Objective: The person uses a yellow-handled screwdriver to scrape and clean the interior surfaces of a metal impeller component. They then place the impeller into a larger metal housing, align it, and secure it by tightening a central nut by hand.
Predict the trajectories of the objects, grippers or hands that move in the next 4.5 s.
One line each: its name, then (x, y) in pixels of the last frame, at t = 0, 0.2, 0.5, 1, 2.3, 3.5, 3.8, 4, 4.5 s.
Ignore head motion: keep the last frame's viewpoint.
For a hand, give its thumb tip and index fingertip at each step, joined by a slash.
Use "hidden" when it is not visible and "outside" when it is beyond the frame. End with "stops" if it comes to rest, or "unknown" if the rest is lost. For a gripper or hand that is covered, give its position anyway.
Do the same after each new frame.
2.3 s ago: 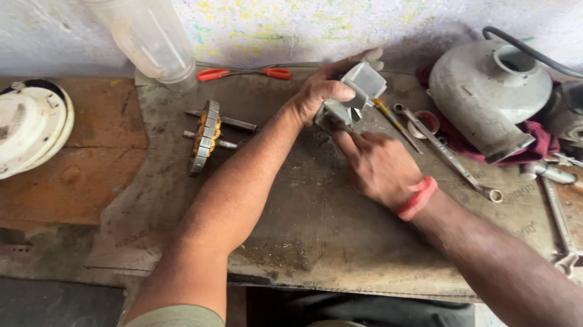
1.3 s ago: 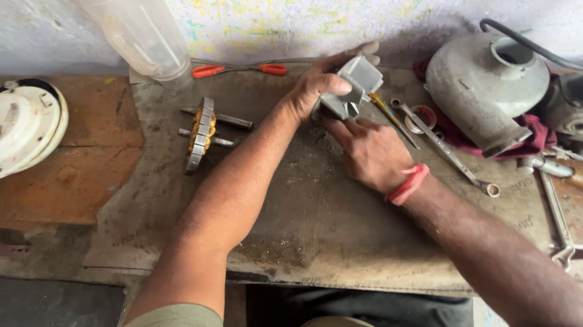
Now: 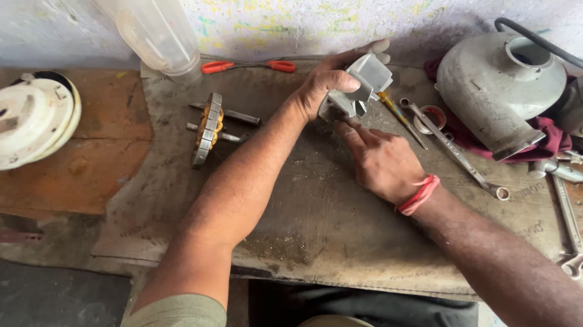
left hand: (350, 87)/(383, 44) (348, 87)/(379, 44) (346, 85)/(380, 42) (348, 83)/(374, 41) (346, 92)/(377, 51) stops
right hand: (363, 154)/(339, 118) (356, 153)/(335, 117) (348, 144)/(333, 117) (333, 147)/(331, 115) (352, 161)/(339, 127) (345, 147)/(333, 125) (352, 151)/(339, 125) (356, 162)/(340, 127) (352, 155)/(338, 123)

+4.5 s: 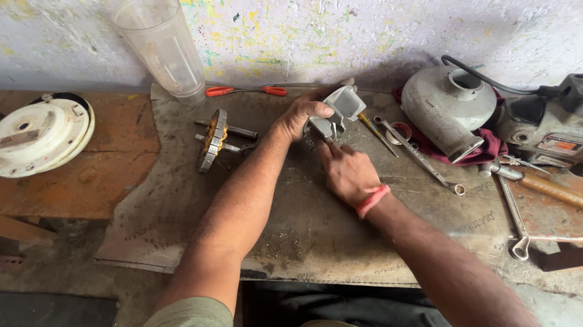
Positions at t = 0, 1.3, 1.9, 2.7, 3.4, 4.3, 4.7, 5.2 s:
dark strip of sandpaper: (321, 138) (316, 138) (315, 136) (313, 134) (314, 136) (378, 141) (372, 141) (371, 143)
left hand: (326, 113)/(348, 83) (324, 115)/(347, 85) (324, 112)/(346, 82) (324, 112)/(346, 83) (324, 113)/(347, 85) (329, 119)/(347, 89) (331, 100)/(345, 85) (325, 107)/(344, 86)
right hand: (334, 165)/(322, 139) (331, 165)/(321, 148) (328, 157)/(319, 140) (326, 161)/(317, 139) (323, 155)/(317, 139) (384, 160)/(375, 138) (378, 155)/(373, 136) (373, 153)/(368, 139)

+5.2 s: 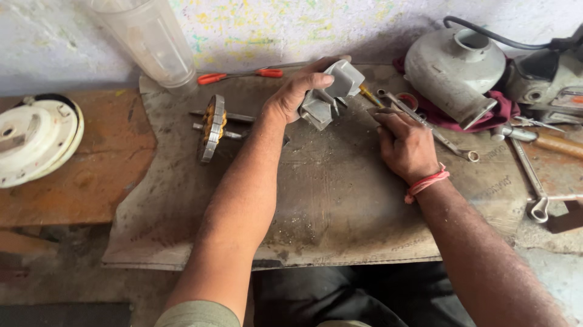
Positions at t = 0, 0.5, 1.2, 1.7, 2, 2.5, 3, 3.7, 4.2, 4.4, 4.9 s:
grey metal impeller: (330, 94) (330, 92) (329, 94) (330, 96) (328, 96) (329, 98) (330, 98) (332, 93) (339, 88) stops
dark strip of sandpaper: (378, 117) (376, 118) (319, 123) (324, 126) (316, 123) (312, 125) (312, 123) (378, 120) (372, 101) (358, 117) (348, 111)
left hand: (327, 83)/(345, 58) (324, 86)/(342, 50) (330, 78)/(344, 60) (327, 83)/(344, 64) (328, 83)/(343, 64) (331, 85)/(345, 66) (328, 86)/(344, 68) (331, 71)/(347, 51) (351, 67)/(330, 49) (351, 70)/(330, 50) (357, 76)/(334, 50)
right hand: (381, 128)/(374, 113) (380, 130)/(370, 117) (336, 153)/(324, 120) (342, 154)/(324, 123) (335, 154)/(319, 122) (328, 156)/(313, 122) (326, 148)/(315, 124) (382, 134)/(374, 109) (371, 108)/(370, 100) (352, 124)/(356, 106) (349, 140)/(351, 109)

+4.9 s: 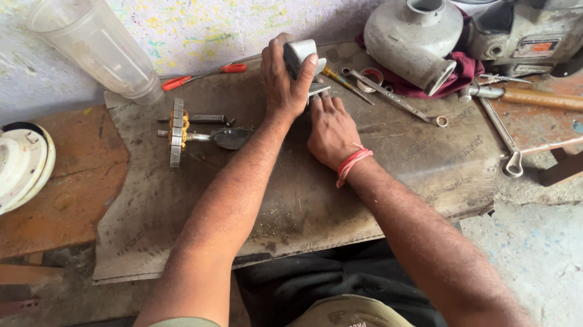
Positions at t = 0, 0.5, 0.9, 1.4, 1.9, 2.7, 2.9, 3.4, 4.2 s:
grey metal impeller: (305, 74) (304, 75) (307, 74) (307, 75) (305, 76) (288, 82) (286, 85) (290, 81) (299, 75)
dark strip of sandpaper: (315, 98) (316, 103) (316, 102) (319, 97) (316, 103) (351, 78) (332, 88) (298, 96) (305, 88)
left hand: (315, 60)/(290, 37) (315, 62)/(289, 37) (316, 60)/(290, 36) (316, 63)/(289, 37) (316, 65)/(288, 37) (278, 72)/(279, 44) (277, 78)/(286, 47) (302, 79)/(289, 41) (306, 67)/(290, 48)
right hand: (321, 127)/(318, 96) (320, 145)/(315, 106) (316, 136)/(315, 99) (321, 131)/(320, 105) (322, 137)/(319, 100) (355, 74)/(354, 76) (327, 85)/(325, 80) (305, 110)/(292, 93) (317, 104)/(298, 83)

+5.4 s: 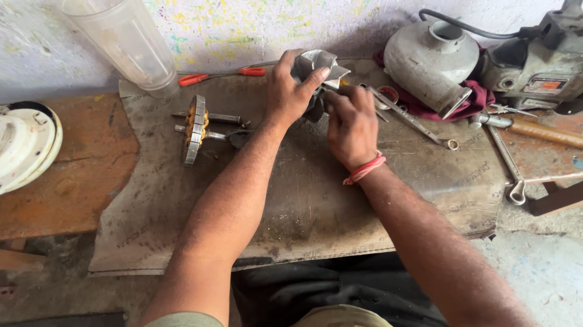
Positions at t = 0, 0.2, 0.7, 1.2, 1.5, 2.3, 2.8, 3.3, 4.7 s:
yellow-handled screwdriver: (364, 101) (364, 101) (364, 101) (364, 101) (364, 101) (364, 101) (364, 101) (364, 101) (377, 59)
dark strip of sandpaper: (331, 97) (326, 102) (326, 98) (327, 94) (340, 121) (321, 94) (318, 94) (358, 118) (349, 126)
left hand: (326, 72)/(308, 57) (325, 73)/(308, 56) (324, 72)/(309, 56) (325, 72)/(308, 53) (323, 73)/(307, 55) (324, 73)/(309, 55) (322, 74)/(307, 55) (321, 74)/(306, 55) (313, 63)/(296, 45)
right hand: (335, 107)/(328, 94) (330, 121)/(320, 108) (330, 113)/(319, 99) (336, 113)/(323, 92) (346, 129)/(332, 117) (330, 115)/(316, 95) (330, 113)/(316, 95) (358, 118)/(352, 112) (338, 80)/(345, 74)

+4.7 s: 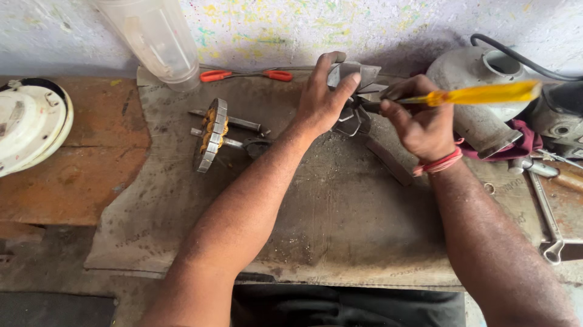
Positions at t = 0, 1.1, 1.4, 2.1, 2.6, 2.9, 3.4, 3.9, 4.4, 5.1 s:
yellow-handled screwdriver: (442, 97) (424, 107) (423, 109) (417, 115) (414, 119) (408, 128) (407, 129) (408, 129) (412, 127) (413, 126)
left hand: (359, 79)/(341, 53) (347, 87)/(341, 62) (343, 88)/(339, 62) (337, 88)/(339, 65) (333, 89)/(338, 66) stops
right hand: (384, 104)/(393, 99) (371, 105)/(375, 100) (370, 106)/(375, 99) (368, 108)/(370, 100) (369, 110)/(369, 105) (362, 118)/(363, 110) stops

